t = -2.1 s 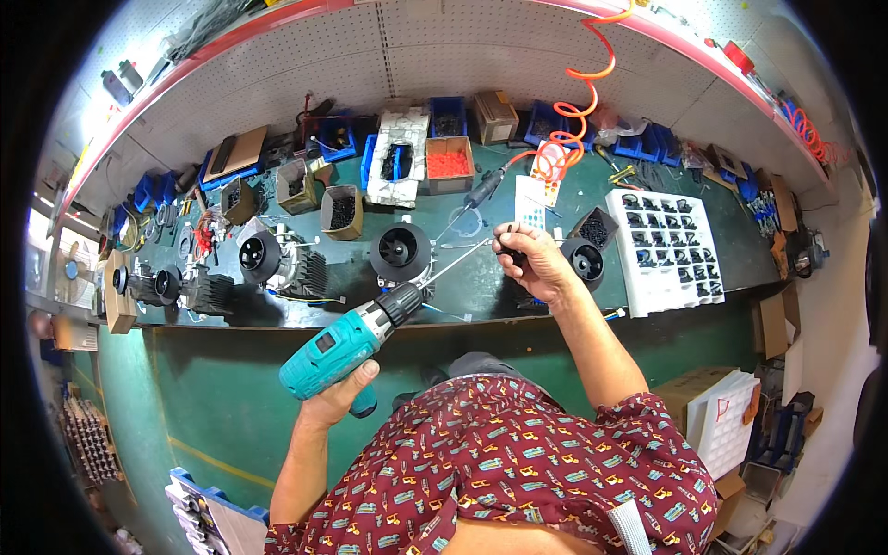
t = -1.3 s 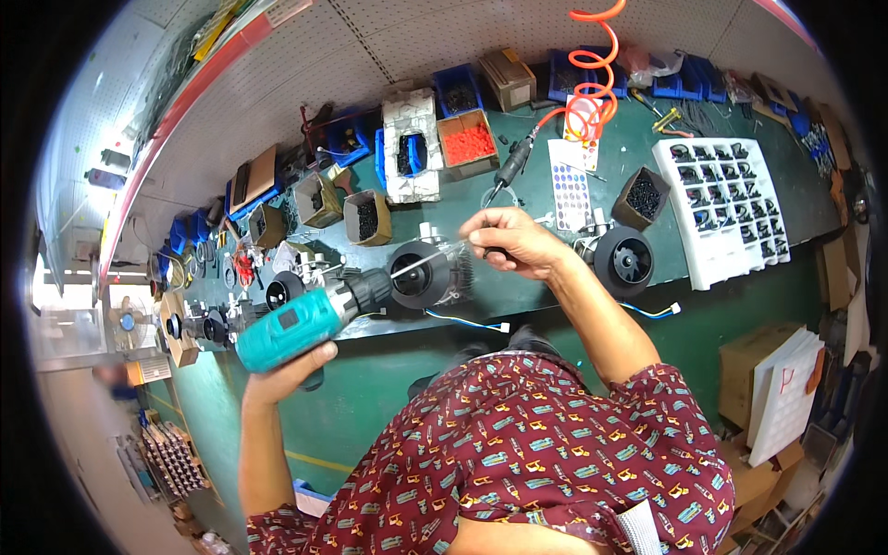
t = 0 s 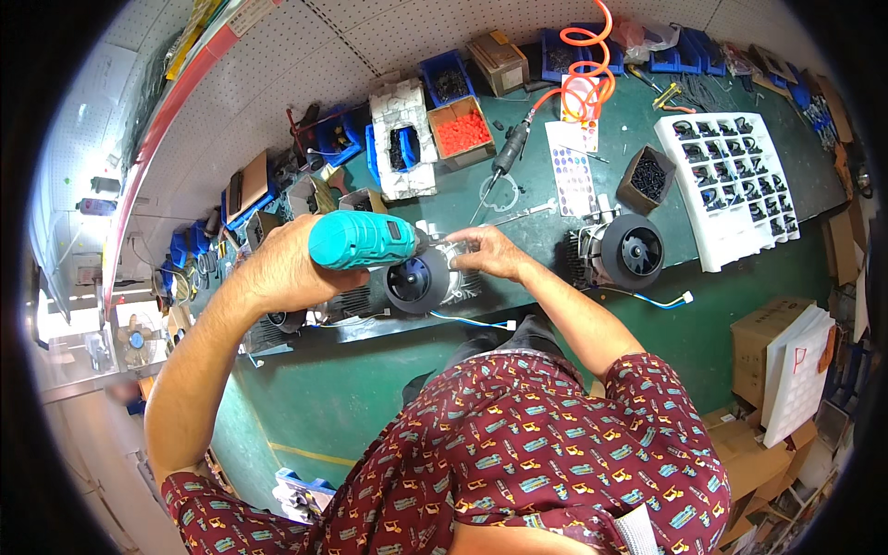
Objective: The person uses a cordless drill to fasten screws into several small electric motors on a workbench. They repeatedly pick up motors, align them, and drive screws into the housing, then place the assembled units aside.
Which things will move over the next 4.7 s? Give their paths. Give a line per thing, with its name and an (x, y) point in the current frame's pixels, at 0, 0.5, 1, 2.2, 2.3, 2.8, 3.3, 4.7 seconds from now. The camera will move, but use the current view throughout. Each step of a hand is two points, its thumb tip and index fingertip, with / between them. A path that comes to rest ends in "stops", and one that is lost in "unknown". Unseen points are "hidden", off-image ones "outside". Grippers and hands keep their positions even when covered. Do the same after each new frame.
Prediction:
teal cordless drill: (361, 241) (372, 246) (300, 290) (312, 390) (313, 387) (308, 321) (336, 289) (291, 335)
handful of black screws: hidden hidden (510, 261) hidden hidden hidden hidden (481, 298)
left hand: (363, 281)/(366, 245) (376, 287)/(376, 253) (334, 323)/(325, 282) (330, 402)/(321, 393) (331, 399)/(323, 389) (319, 362)/(328, 324) (328, 338)/(339, 294) (321, 370)/(329, 334)
right hand: (453, 266)/(444, 244) (452, 265)/(445, 244) (503, 241)/(490, 239) (415, 303)/(404, 302) (416, 302)/(406, 297) (478, 289)/(483, 280) (474, 289)/(480, 279) (464, 298)/(471, 291)

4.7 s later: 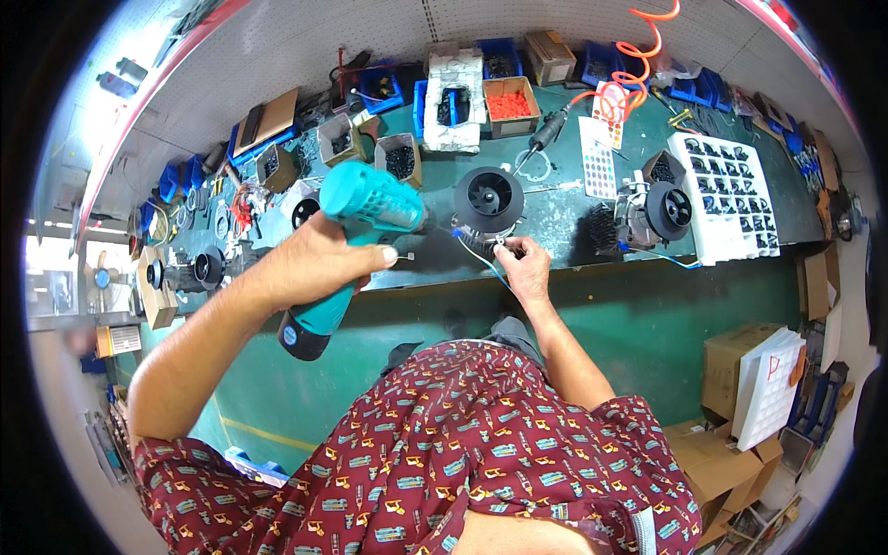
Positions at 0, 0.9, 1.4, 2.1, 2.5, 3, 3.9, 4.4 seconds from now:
teal cordless drill: (361, 215) (366, 291) (366, 288) (367, 287) (370, 291) (370, 292) (380, 299) (477, 210)
handful of black screws: (516, 251) (527, 265) (522, 263) (526, 263) (519, 267) (516, 267) (498, 275) (504, 256)
left hand: (394, 258)/(403, 225) (389, 324)/(394, 295) (389, 322)/(394, 292) (388, 320)/(392, 292) (395, 321)/(396, 297) (395, 323)/(396, 297) (389, 324)/(385, 307) (452, 252)/(458, 223)
right hand: (500, 248)/(506, 244) (526, 246)/(519, 238) (522, 241)/(513, 239) (527, 245)/(524, 245) (519, 248)/(513, 243) (521, 245)/(512, 247) (495, 253)/(485, 255) (493, 255)/(502, 248)

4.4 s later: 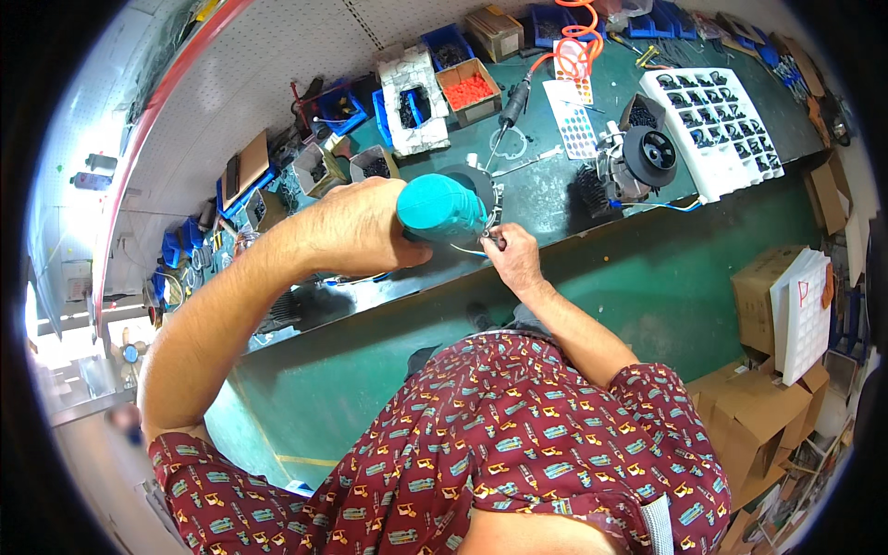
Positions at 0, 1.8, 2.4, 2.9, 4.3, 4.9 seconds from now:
teal cordless drill: (440, 210) (326, 283) (331, 273) (335, 283) (339, 258) (415, 127)
handful of black screws: (498, 241) (541, 162) (493, 144) hidden hidden hidden
motor with black fan: (479, 197) (479, 197) (479, 197) (467, 208) (487, 229) (485, 226)
left hand: (424, 257)/(426, 226) (356, 301)/(354, 281) (361, 281)/(354, 265) (363, 291)/(357, 276) (365, 276)/(360, 253) (389, 172)/(384, 171)
right hand: (486, 243)/(495, 234) (536, 144)/(523, 139) (487, 129)/(473, 135) (455, 165)/(454, 174) (463, 183)/(487, 175) (462, 182)/(477, 170)

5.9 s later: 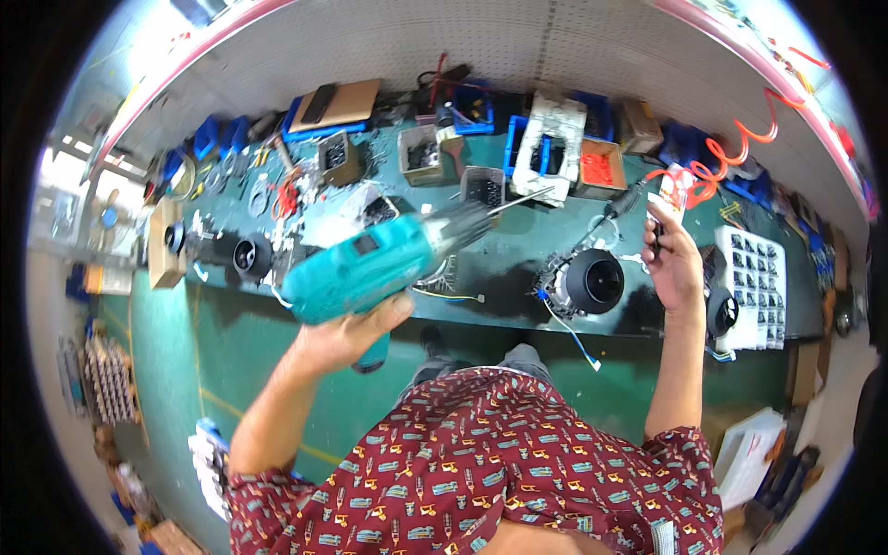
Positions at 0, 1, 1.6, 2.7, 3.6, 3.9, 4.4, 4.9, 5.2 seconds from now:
teal cordless drill: (368, 271) (297, 289) (316, 275) (369, 163) (390, 187) (389, 186) (277, 229) (245, 305) (245, 307)
handful of black screws: hidden (489, 260) (483, 244) hidden (458, 245) (455, 246) (489, 282) (420, 327) (396, 324)
left hand: (406, 308)/(406, 269) (321, 319)/(326, 294) (341, 302)/(343, 279) (368, 203)/(376, 179) (383, 228)/(396, 204) (390, 229)/(399, 200) (297, 267)/(305, 256) (259, 339)/(268, 317) (256, 340)/(265, 320)
right hand: (658, 238)/(646, 206) (492, 233)/(482, 228) (484, 221)/(479, 218) (456, 244)/(440, 230) (435, 257)/(435, 235) (434, 258)/(436, 234) (489, 274)/(486, 253) (422, 305)/(421, 295) (395, 305)/(393, 296)

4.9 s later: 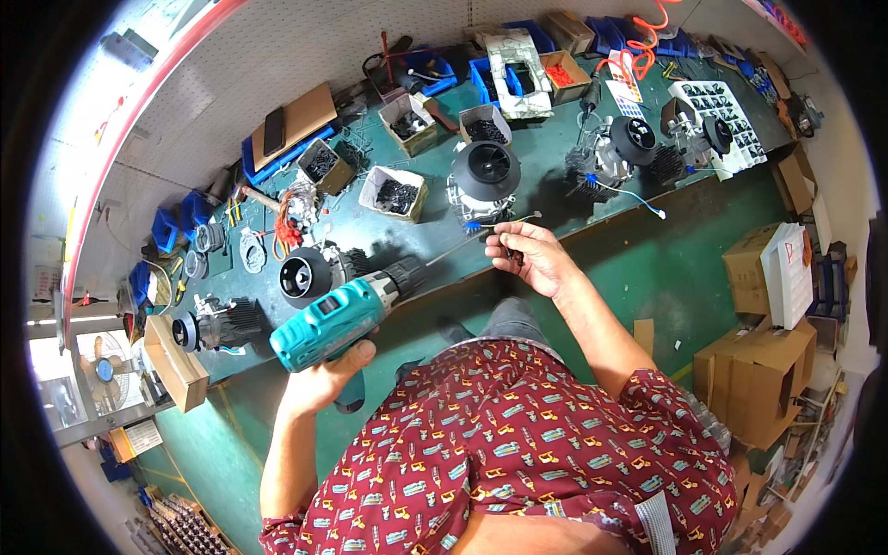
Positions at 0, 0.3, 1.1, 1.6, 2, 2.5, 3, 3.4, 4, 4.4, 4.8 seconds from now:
teal cordless drill: (333, 323) (329, 331) (339, 313) (355, 280) (416, 174) (433, 169) (444, 165) (395, 206) (407, 270) (409, 271) (414, 269)
handful of black screws: (513, 255) (490, 266) (472, 258) (473, 254) hidden hidden hidden (534, 231) (541, 228) (540, 231) (549, 245)
motor with black fan: (484, 180) (484, 180) (484, 180) (484, 180) (487, 181) (496, 174) (505, 169) (526, 165) stops
left hand: (372, 350)/(365, 322) (364, 358)/(358, 334) (368, 334)/(367, 310) (384, 303)/(383, 273) (418, 218)/(421, 188) (425, 210)/(434, 180) (455, 213)/(438, 191) (424, 254)/(420, 218) (434, 303)/(434, 269) stops
right hand: (506, 233)/(497, 228) (481, 247)/(473, 242) (460, 230)/(449, 234) (458, 232)/(448, 232) (505, 211)/(511, 203) (502, 207)/(505, 209) (499, 206)/(503, 206) (534, 219)/(523, 207) (544, 210)/(532, 202) (542, 205)/(535, 212) (543, 217)/(542, 228)

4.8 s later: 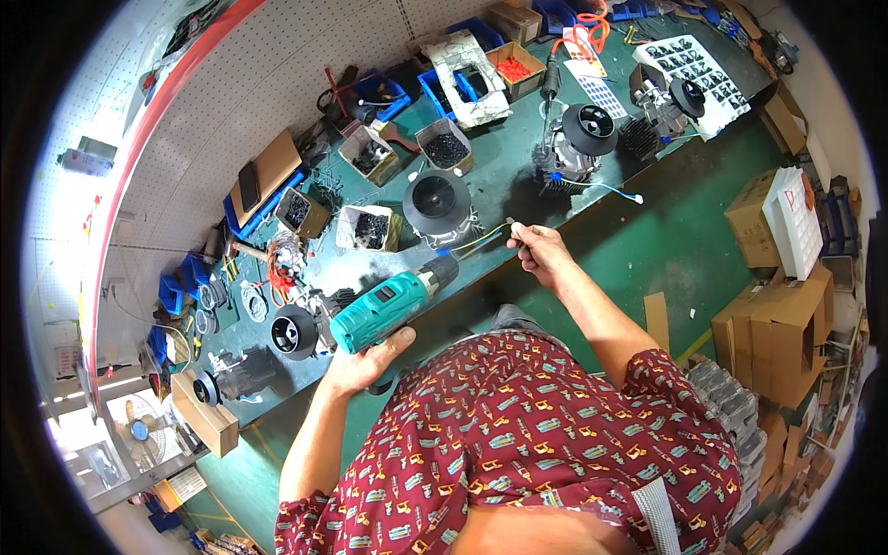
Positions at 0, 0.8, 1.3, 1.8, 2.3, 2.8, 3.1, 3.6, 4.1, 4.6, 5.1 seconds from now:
teal cordless drill: (383, 311) (382, 310) (390, 257) (454, 178) (456, 169) (459, 175) (454, 177) (347, 150) (252, 339) (264, 352) (288, 342)
handful of black screws: (526, 251) (517, 246) (495, 243) (490, 239) hidden hidden hidden hidden (458, 278) (412, 274) hidden
motor with black fan: (438, 210) (438, 210) (438, 210) (438, 210) (459, 219) (458, 224) (456, 227) (444, 210) stops
left hand: (410, 336)/(409, 306) (410, 331)/(409, 314) (412, 296)/(409, 265) (451, 226)/(443, 198) (444, 216)/(445, 191) (437, 218)/(448, 191) (438, 220)/(442, 193) (382, 202)/(382, 157) (278, 364)/(276, 343) (291, 371)/(292, 368) (308, 355)/(303, 335)
right hand: (515, 224)/(517, 236) (510, 222)/(505, 222) (488, 224)/(477, 218) (487, 227)/(469, 211) (465, 236)/(474, 204) (454, 241)/(460, 210) (454, 242)/(459, 209) (470, 235)/(475, 208) (450, 258)/(448, 259) (404, 238)/(398, 251) (406, 230)/(398, 241)

